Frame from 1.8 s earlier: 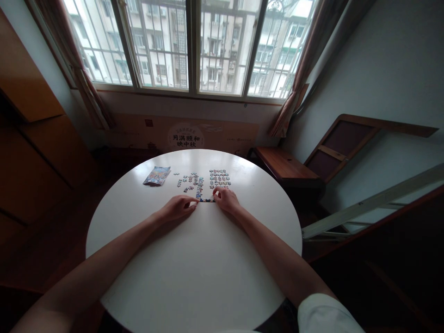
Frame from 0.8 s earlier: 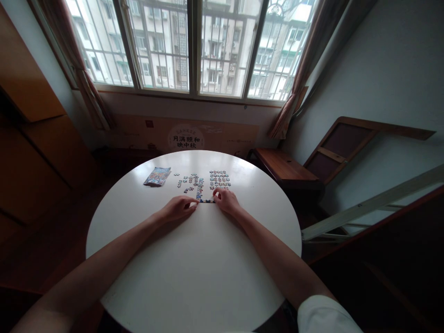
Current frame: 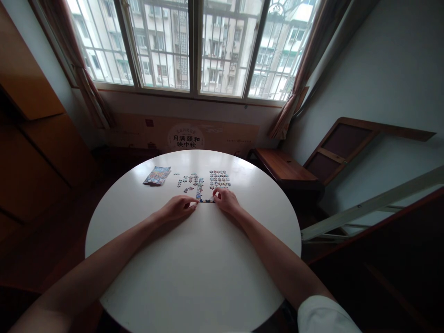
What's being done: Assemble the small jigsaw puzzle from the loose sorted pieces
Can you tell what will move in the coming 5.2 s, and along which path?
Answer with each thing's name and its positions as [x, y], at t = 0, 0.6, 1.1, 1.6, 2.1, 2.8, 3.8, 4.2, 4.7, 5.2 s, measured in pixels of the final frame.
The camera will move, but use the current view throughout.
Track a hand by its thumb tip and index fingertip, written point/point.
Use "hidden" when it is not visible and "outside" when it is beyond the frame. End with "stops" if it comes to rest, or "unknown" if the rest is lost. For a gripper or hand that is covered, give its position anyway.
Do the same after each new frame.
left hand: [196, 206]/[200, 203] [196, 206]/[200, 202] [195, 206]/[200, 202] [195, 206]/[200, 203] [195, 206]/[200, 202] [196, 206]/[200, 203] [196, 206]/[201, 203] [189, 196]/[192, 190] [188, 197]/[190, 192] [185, 198]/[184, 197]

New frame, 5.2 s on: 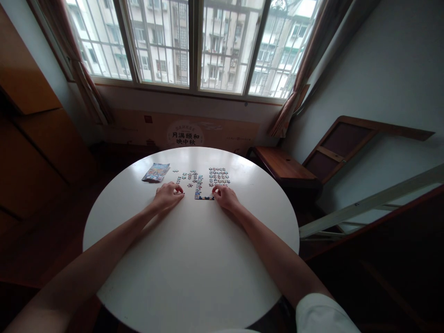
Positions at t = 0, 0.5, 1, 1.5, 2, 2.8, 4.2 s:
small dark jigsaw piece: [180, 191] [184, 190] [195, 194] [200, 194] [215, 197] stops
left hand: [184, 195]/[182, 194] [185, 194]/[187, 190] [194, 195]/[191, 194] [197, 197]/[197, 196] [195, 203]/[201, 199] [195, 204]/[200, 201] [195, 203]/[199, 202]
right hand: [215, 193]/[212, 193] [215, 193]/[212, 193] [199, 200]/[197, 198] [201, 194]/[202, 194] [215, 196]/[214, 196] [215, 197]/[214, 198] [213, 199]/[213, 200]

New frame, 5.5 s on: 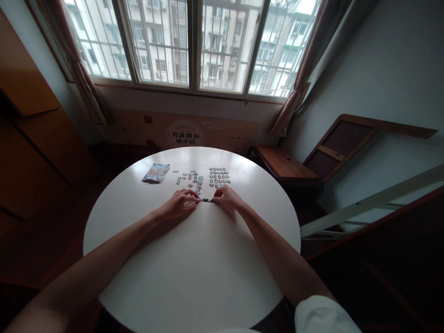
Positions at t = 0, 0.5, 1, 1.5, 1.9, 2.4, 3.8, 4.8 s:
left hand: [196, 206]/[201, 204] [196, 206]/[201, 203] [196, 206]/[201, 203] [196, 204]/[202, 201] [192, 200]/[197, 197] [189, 196]/[192, 190] [189, 193]/[187, 197] [191, 196]/[190, 194]
right hand: [213, 200]/[213, 200] [212, 200]/[213, 200] [215, 190]/[219, 196] [216, 190]/[217, 193] stops

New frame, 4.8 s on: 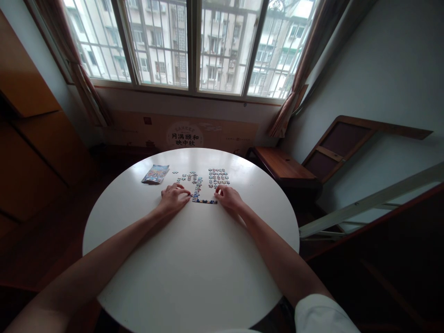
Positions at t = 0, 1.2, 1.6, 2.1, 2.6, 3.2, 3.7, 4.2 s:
right hand: [216, 194]/[216, 194] [216, 194]/[216, 194] [208, 192]/[206, 193] [200, 201]/[199, 201] [201, 194]/[202, 195] [199, 197]/[200, 197] stops

